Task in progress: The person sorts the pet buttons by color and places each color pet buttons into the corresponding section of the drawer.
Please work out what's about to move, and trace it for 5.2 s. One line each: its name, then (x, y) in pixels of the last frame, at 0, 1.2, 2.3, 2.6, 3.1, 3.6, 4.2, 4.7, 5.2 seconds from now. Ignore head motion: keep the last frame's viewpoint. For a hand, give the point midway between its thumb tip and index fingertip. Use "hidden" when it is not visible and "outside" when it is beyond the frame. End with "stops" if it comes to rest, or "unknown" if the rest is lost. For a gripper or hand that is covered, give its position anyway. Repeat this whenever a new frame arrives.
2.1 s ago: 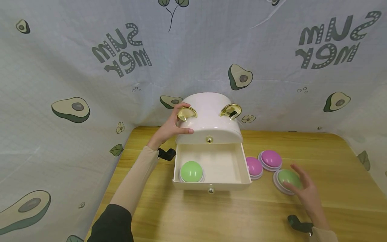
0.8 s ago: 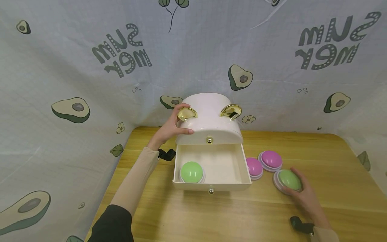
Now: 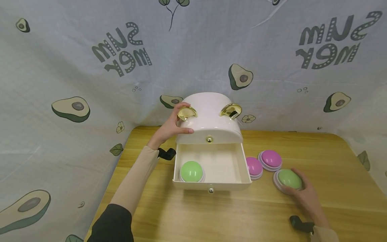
green pet button: (288, 180) (290, 167) (267, 158) (261, 157) (248, 157) (229, 149) (220, 151) (224, 164) (225, 168)
right hand: (298, 177) (301, 165) (277, 157) (271, 156) (257, 156) (238, 149) (228, 150) (231, 163) (231, 165)

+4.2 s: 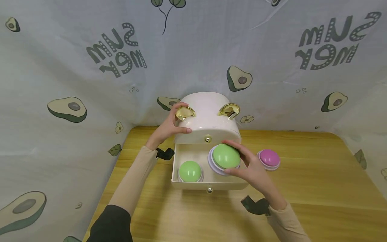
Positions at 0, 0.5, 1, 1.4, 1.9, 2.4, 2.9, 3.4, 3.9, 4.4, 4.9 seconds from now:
green pet button: (224, 158) (240, 183) (241, 187) (240, 187) (237, 186) (233, 183) (231, 190) stops
left hand: (195, 118) (199, 126) stops
right hand: (232, 157) (236, 169) (235, 172) (235, 173) (232, 173) (230, 172) (229, 175) (230, 172) (234, 171) (239, 173) (240, 181)

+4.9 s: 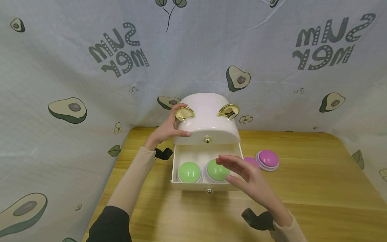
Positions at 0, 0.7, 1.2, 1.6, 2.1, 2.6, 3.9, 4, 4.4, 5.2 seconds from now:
white middle drawer with gold knob: (209, 171) (209, 171) (209, 171) (209, 171) (209, 171) (209, 170) (209, 165) (209, 164) (209, 162) (207, 157)
right hand: (231, 169) (225, 191) (221, 202) (221, 204) (219, 203) (216, 202) (215, 188) (215, 188) (214, 183) (212, 170)

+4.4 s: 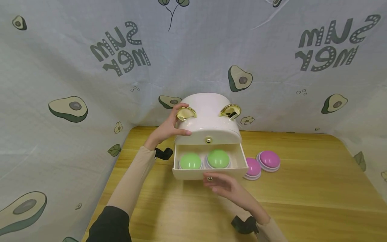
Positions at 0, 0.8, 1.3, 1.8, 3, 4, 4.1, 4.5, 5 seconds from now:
white middle drawer with gold knob: (210, 163) (208, 158) (208, 156) (207, 153) stops
right hand: (215, 184) (213, 171) (212, 166) (211, 160) (210, 156) (211, 155) (211, 155) (211, 156) (219, 159)

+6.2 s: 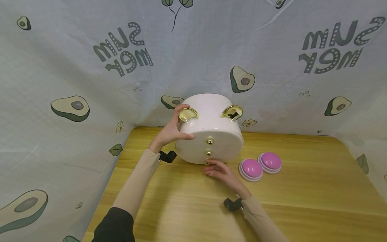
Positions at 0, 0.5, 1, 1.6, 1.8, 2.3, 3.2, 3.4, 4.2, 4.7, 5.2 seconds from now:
white bottom drawer with gold knob: (208, 161) (209, 160) (209, 161) (209, 161) (209, 162) (209, 166) (210, 173) (210, 175) (210, 178) stops
right hand: (215, 168) (213, 166) (213, 166) (214, 168) (214, 170) (215, 177) (217, 195) (217, 199) (216, 205) stops

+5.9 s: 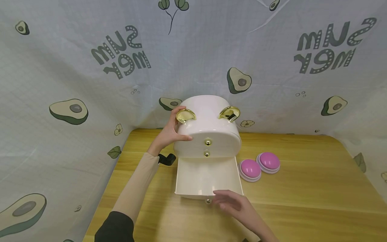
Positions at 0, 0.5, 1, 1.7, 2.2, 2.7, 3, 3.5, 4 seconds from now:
right hand: (225, 201) (245, 181) (256, 172) (260, 169) stops

